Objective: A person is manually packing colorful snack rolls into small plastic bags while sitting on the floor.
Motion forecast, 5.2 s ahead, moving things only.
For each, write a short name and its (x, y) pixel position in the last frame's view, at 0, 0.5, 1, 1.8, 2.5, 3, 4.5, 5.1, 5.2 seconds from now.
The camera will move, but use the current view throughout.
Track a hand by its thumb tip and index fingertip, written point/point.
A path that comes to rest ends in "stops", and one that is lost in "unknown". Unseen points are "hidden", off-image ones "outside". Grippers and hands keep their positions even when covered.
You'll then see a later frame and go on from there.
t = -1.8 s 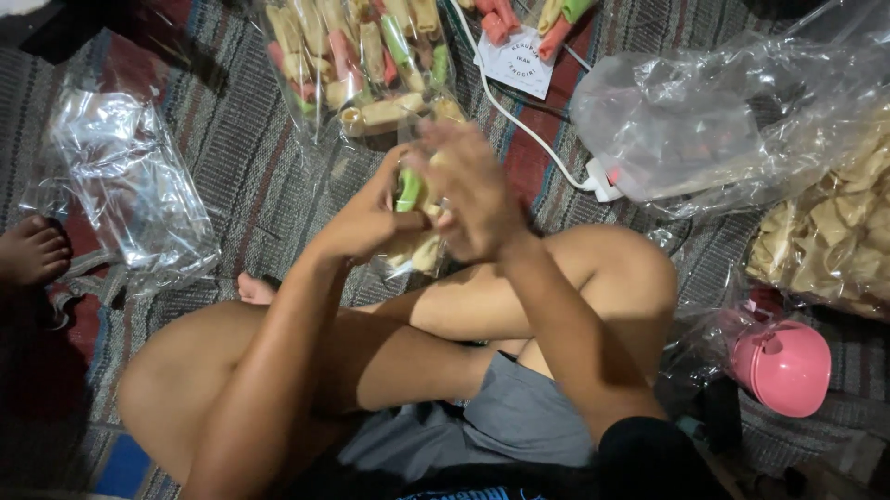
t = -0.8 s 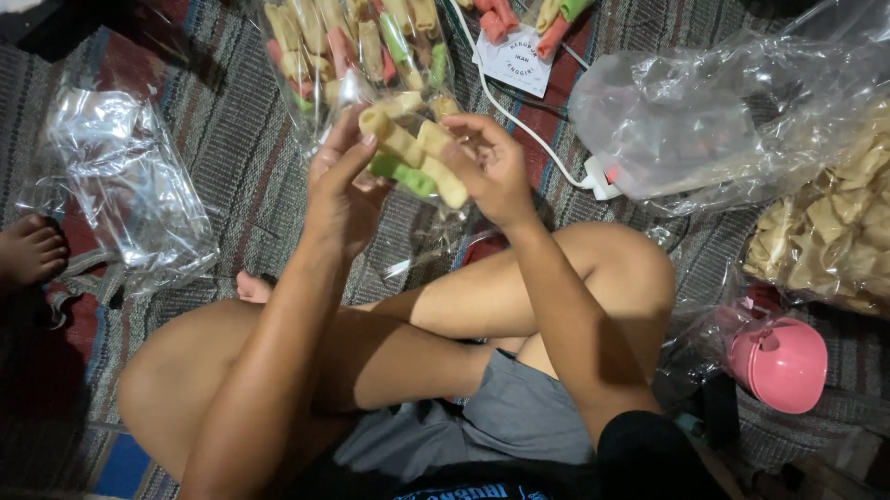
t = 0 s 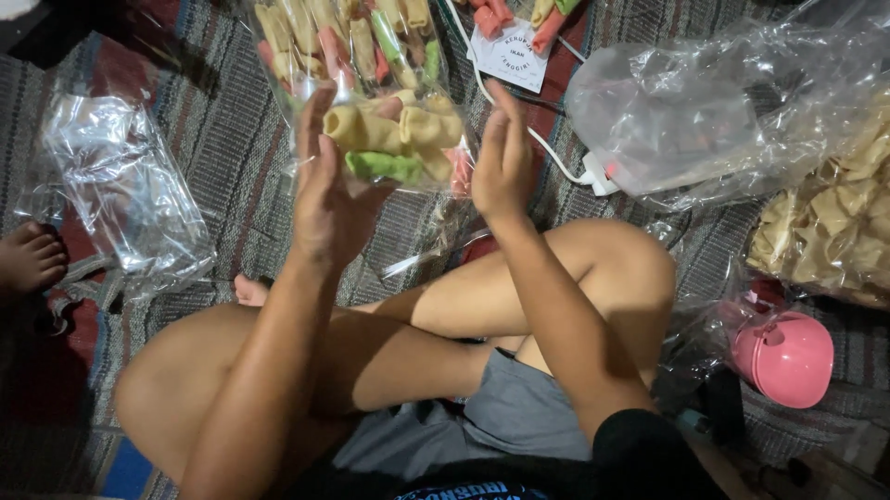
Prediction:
small bag of yellow and green snack rolls: (394, 146) (407, 155) (417, 168) (401, 128) (412, 165) (403, 150) (403, 184) (421, 210) (413, 240)
left hand: (346, 143)/(338, 86) (365, 155)/(369, 98) (390, 167)/(405, 112) (303, 121)/(323, 84) (410, 170)/(407, 123) (385, 159)/(362, 99) (426, 182)/(392, 127) (422, 246)/(415, 188) (416, 246)/(419, 188)
right hand: (494, 121)/(485, 88) (466, 149)/(453, 94) (448, 187)/(440, 116) (431, 162)/(448, 134) (421, 197)/(430, 119) (459, 164)/(464, 103) (431, 159)/(416, 140) (438, 165)/(423, 116) (412, 187)/(389, 142)

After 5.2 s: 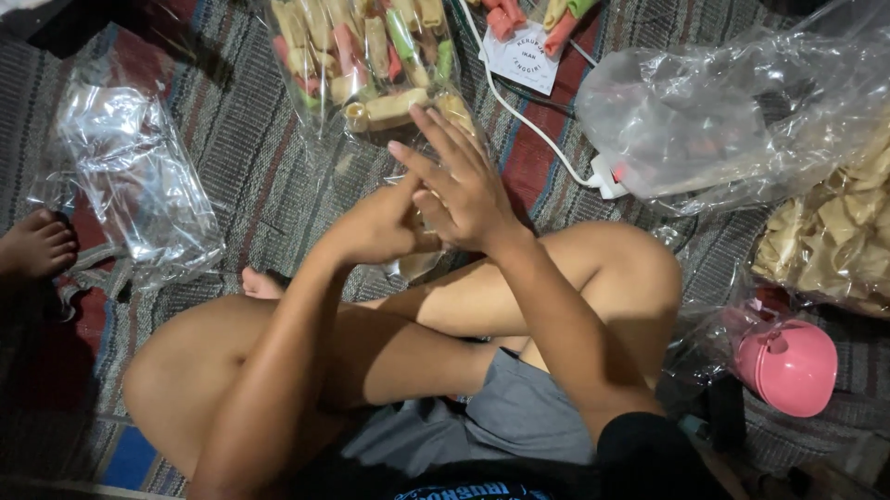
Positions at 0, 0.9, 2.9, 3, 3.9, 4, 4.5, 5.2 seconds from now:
small bag of yellow and green snack rolls: (421, 236) (581, 92) (449, 174) (452, 169) (442, 175) (447, 186) (448, 196) (448, 196)
small bag of pink and yellow snack rolls: (501, 15) (501, 15) (501, 15) (501, 15) (501, 15) (501, 15) (498, 13) (510, 34)
large clear bag of packed snack rolls: (380, 87) (380, 87) (391, 113) (396, 113) (389, 107) stops
left hand: (424, 243)/(429, 185) (438, 250)/(457, 203) (365, 213)/(324, 144) (376, 210)/(331, 146) (352, 205)/(324, 136) (358, 204)/(324, 134) (353, 170)/(309, 105) (376, 138)/(350, 91)
right hand: (423, 183)/(401, 138) (620, 117)/(691, 86) (426, 184)/(452, 157) (436, 176)/(429, 161) (421, 206)/(434, 177) (421, 230)/(410, 206) (514, 91)/(505, 63) (570, 51)/(566, 34)

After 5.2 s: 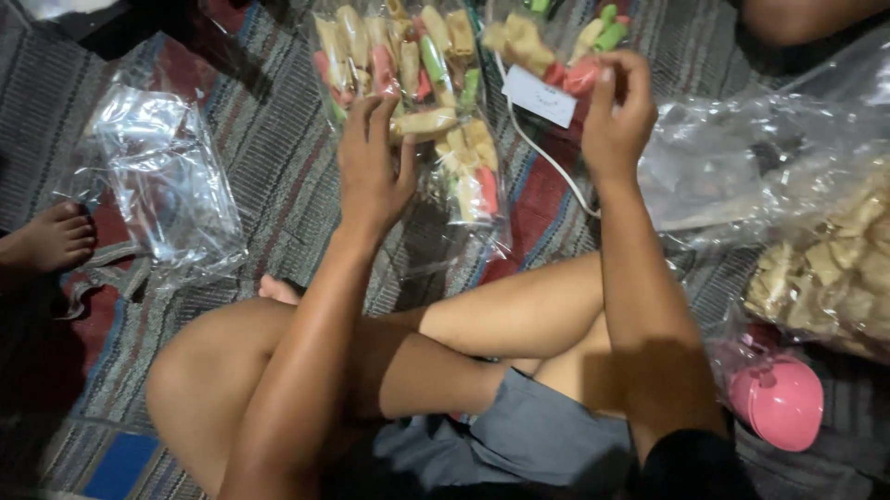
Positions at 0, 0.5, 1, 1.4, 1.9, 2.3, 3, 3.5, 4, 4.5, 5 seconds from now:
small bag of pink and yellow snack rolls: (545, 58) (494, 181) (486, 176) (490, 179) (504, 190) (502, 198) (491, 193) (491, 198) (498, 201) (517, 201) (512, 182)
left hand: (410, 143)/(391, 97) (439, 154)/(440, 147) (412, 144)/(416, 136) (411, 144)/(419, 142) (470, 174)/(473, 169) (472, 181)/(477, 181) (417, 147)/(421, 144) (401, 142)/(399, 135) (415, 143)/(419, 132) (490, 216)/(492, 181) (459, 166)/(438, 162)
right hand: (601, 78)/(599, 62) (556, 174)/(564, 156) (556, 163)/(556, 159) (564, 161)/(559, 155) (532, 184)/(524, 167) (512, 187)/(509, 185) (588, 165)/(569, 175) (541, 185)/(536, 166) (556, 172)/(551, 166) (561, 178)/(551, 169) (549, 177)/(531, 175)

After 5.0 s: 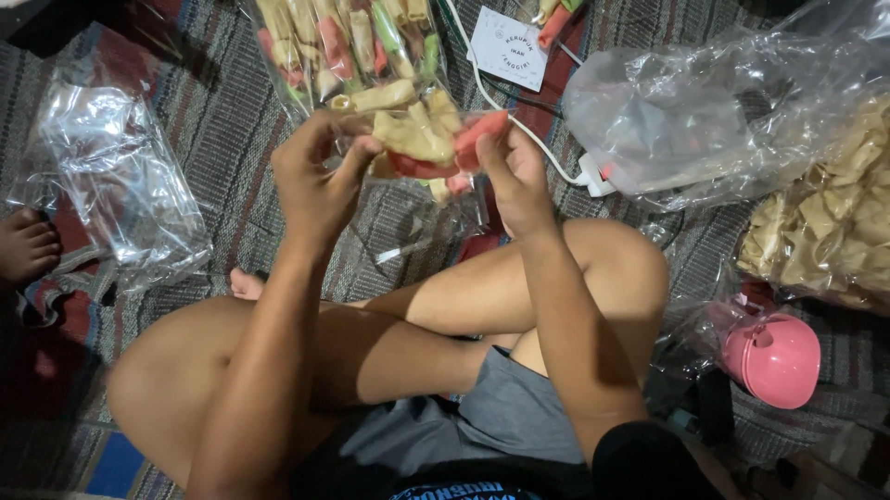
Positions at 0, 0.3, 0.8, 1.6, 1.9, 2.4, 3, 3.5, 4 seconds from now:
small bag of pink and yellow snack rolls: (434, 143) (431, 141) (431, 154) (429, 146) (431, 141) (426, 182) (389, 152) (420, 168) (429, 178)
left hand: (383, 132)/(366, 131) (355, 116)/(364, 112) (332, 102)/(361, 126) (336, 108)/(348, 106) (356, 126)/(367, 126) (410, 155)/(419, 158) (269, 113)/(289, 106) (309, 112)/(321, 111) (364, 128)/(339, 102)
right hand: (481, 136)/(466, 136) (476, 133)/(468, 131) (504, 124)/(480, 123) (509, 120)/(498, 113) (517, 121)/(512, 109) (431, 166)/(426, 160) (487, 132)/(482, 138) (446, 161)/(458, 124) (459, 168)/(456, 146)

